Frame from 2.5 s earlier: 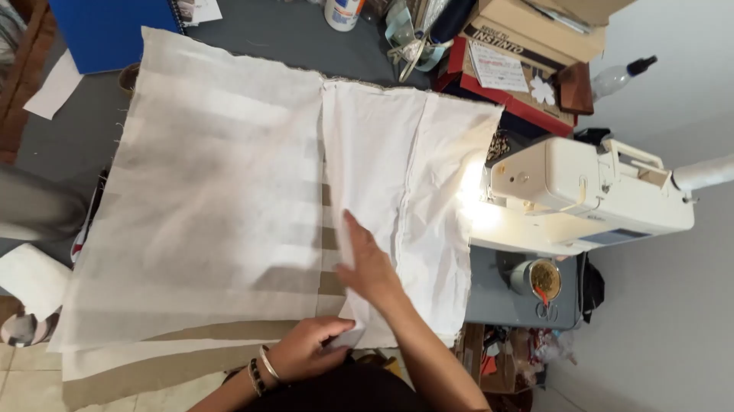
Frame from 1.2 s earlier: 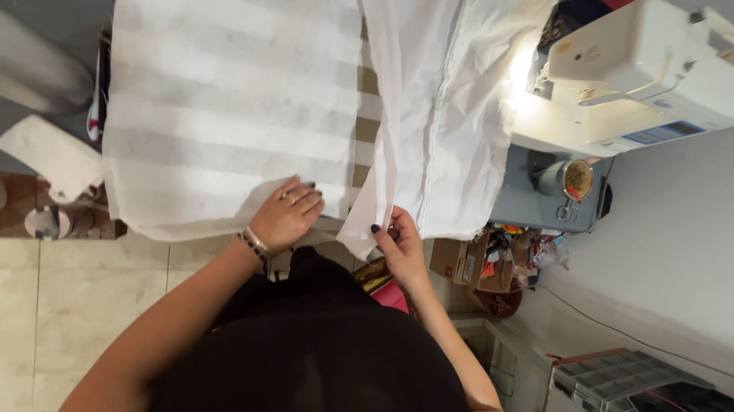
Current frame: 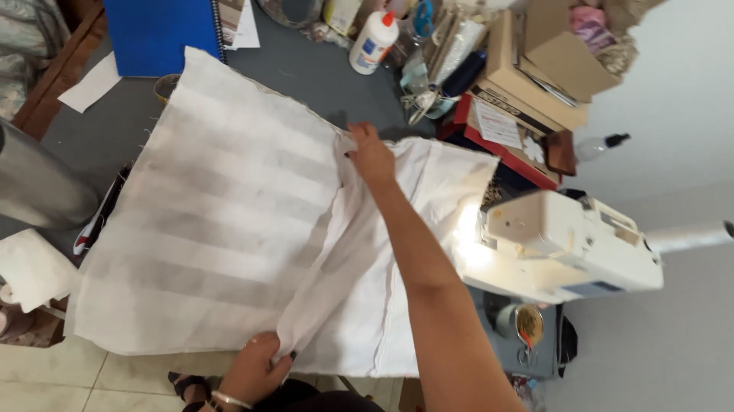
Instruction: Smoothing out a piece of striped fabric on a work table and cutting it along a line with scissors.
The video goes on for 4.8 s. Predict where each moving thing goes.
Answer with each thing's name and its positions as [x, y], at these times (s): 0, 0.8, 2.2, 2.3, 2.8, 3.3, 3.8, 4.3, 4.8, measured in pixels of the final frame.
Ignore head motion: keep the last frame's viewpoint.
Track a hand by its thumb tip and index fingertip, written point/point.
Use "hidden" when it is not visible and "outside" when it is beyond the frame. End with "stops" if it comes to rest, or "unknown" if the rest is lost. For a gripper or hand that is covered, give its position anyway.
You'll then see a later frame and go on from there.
left hand: [290, 358]/[282, 356] [280, 333]/[275, 336] [252, 330]/[251, 337] [251, 332]/[251, 339] [259, 356]/[261, 356] [259, 327]/[265, 319] [172, 349]/[169, 341] [100, 369]/[97, 354] [52, 356]/[40, 342]
right hand: [349, 155]/[351, 125] [339, 110]/[337, 105] [352, 296]/[372, 268] [353, 294]/[373, 268] [259, 384]/[270, 338] [311, 365]/[315, 362] [271, 370]/[275, 362] [285, 353]/[289, 324] [271, 358]/[270, 355]

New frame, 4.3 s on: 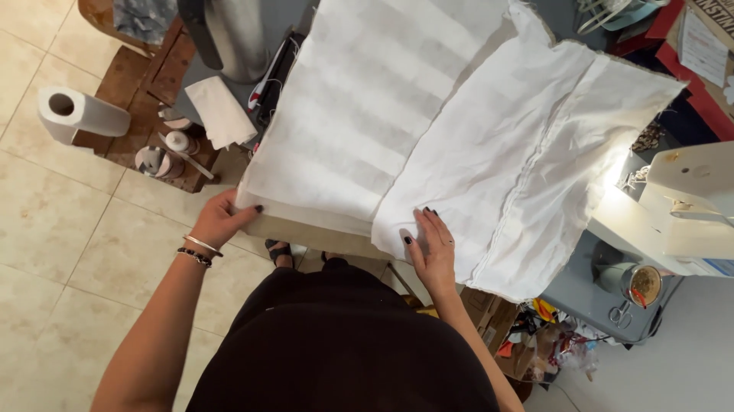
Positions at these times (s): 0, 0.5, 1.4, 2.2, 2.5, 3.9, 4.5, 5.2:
left hand: [256, 209]/[252, 197] [227, 187]/[219, 174] [327, 223]/[333, 223] [358, 220]/[355, 222] [355, 226]/[355, 226] [370, 221]/[371, 219] stops
right hand: [408, 237]/[416, 213] [390, 239]/[389, 236] [386, 246]/[383, 243] [370, 230]/[387, 226] [371, 207]/[374, 201] [444, 267]/[450, 253] [438, 266]/[458, 246] [405, 263]/[403, 243]

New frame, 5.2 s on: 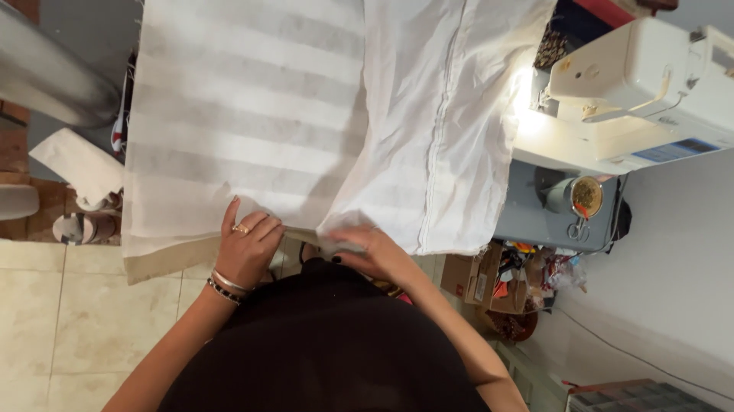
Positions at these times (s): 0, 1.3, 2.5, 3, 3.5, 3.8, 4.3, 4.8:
striped fabric with white lining: [333, 114] [332, 110] [327, 114] [331, 117] [331, 106] [335, 115] [337, 108] [331, 96]
left hand: [285, 226]/[282, 228] [283, 249]/[283, 247] [301, 239]/[308, 225] [306, 238]/[305, 237] [313, 240]/[314, 237] [346, 151]/[331, 124] [338, 115]/[317, 90] [295, 222]/[284, 203]
right hand: [332, 257]/[325, 238] [338, 230]/[318, 220] [352, 244]/[346, 240] [347, 254]/[345, 241] [337, 245]/[332, 239] [346, 249]/[333, 245] stops

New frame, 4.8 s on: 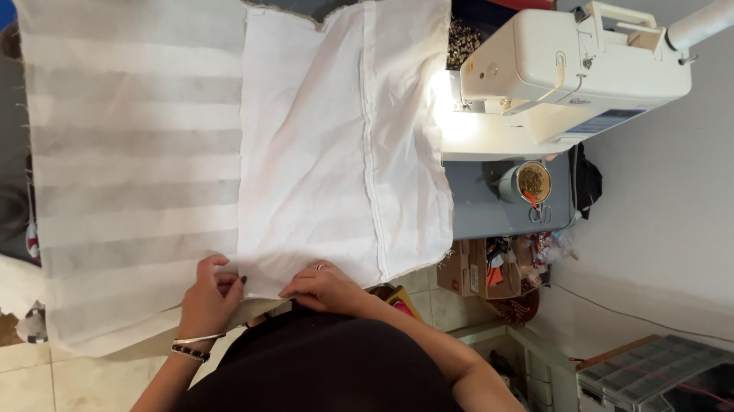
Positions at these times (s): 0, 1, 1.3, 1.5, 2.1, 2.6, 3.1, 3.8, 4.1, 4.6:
striped fabric with white lining: [247, 149] [272, 151] [239, 169] [248, 173] [243, 176] [239, 179] [232, 150] [233, 166] [249, 175] [246, 173]
metal scissors: [539, 211] [539, 211] [539, 211] [539, 211] [533, 206] [557, 222] [470, 256] [317, 230] [360, 228] [382, 226]
left hand: [240, 283]/[225, 264] [322, 276]/[339, 249] [307, 252]/[320, 241] [250, 293]/[249, 289] [284, 302]/[288, 291] [285, 292]/[291, 288] [290, 291]/[290, 272] [285, 291]/[286, 275] [272, 294]/[267, 294] [270, 290]/[264, 294]
right hand: [295, 296]/[283, 297] [416, 259]/[428, 245] [544, 225]/[556, 211] [535, 219]/[542, 212] [526, 216]/[538, 208] [538, 244]/[552, 242] [431, 282]/[437, 281] [303, 264]/[316, 259] [337, 251]/[354, 245] [354, 243]/[374, 241]

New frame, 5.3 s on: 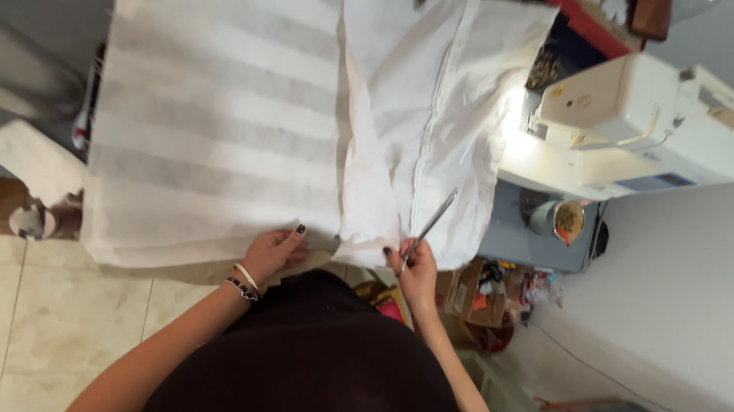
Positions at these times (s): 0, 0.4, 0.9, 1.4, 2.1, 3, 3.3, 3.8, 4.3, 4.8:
striped fabric with white lining: [315, 126] [335, 130] [321, 130] [327, 116] [316, 114] [319, 83] [327, 103] [355, 145] [378, 151] [380, 150]
metal scissors: [424, 232] [421, 232] [438, 227] [379, 25] [392, 47] [493, 63] [512, 134] [476, 175] [436, 161] [439, 165]
left hand: [301, 228]/[303, 235] [235, 179]/[235, 185] [115, 176]/[118, 189] [133, 230]/[133, 224] [339, 91]/[344, 44] outside [362, 40]/[363, 33] [363, 136]/[370, 133] [379, 184]/[382, 179] [389, 175]/[387, 177]
right hand: [389, 247]/[405, 251] [393, 249]/[404, 251] [410, 246]/[420, 244] [352, 51]/[391, 30] [352, 75]/[390, 64] [438, 85]/[456, 89] [455, 147]/[478, 149] [452, 189]/[474, 190] [405, 171]/[420, 182] [407, 177]/[423, 185]

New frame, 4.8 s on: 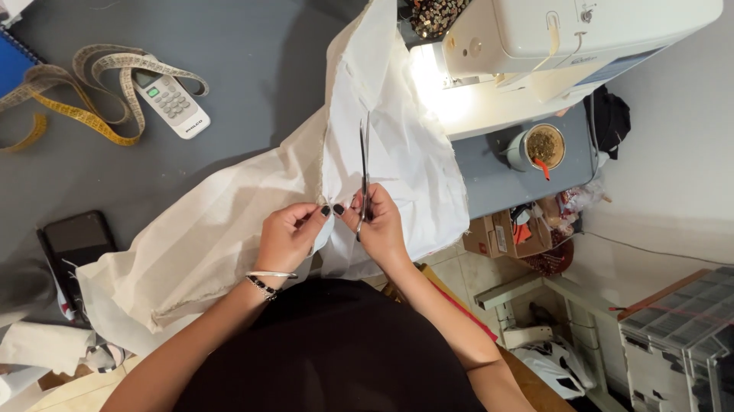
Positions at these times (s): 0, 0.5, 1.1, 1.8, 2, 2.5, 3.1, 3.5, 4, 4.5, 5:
striped fabric with white lining: [304, 195] [313, 190] [317, 189] [320, 186] [319, 191] [318, 193] [315, 196] [317, 196] [317, 189] stops
metal scissors: [365, 181] [389, 176] [392, 185] [404, 244] [383, 259] [382, 254] [384, 258] [401, 211] [384, 183] [390, 186] [395, 260]
left hand: [325, 212]/[327, 212] [342, 212]/[348, 213] [344, 212]/[346, 209] [367, 210]/[366, 209] [363, 208]/[362, 206] [362, 211]/[366, 210] [358, 211]/[361, 211] [358, 217]/[360, 214] [339, 214]/[342, 213] [349, 208]/[351, 203] [350, 201]/[354, 199]
right hand: [341, 208]/[360, 206] [360, 197]/[378, 197] [360, 207]/[379, 208] [385, 281]/[396, 268] [377, 304]/[393, 294] [371, 295]/[389, 291] [372, 288]/[390, 286] [370, 241]/[378, 219] [364, 205]/[366, 204] [365, 209]/[369, 208] [375, 290]/[393, 271]

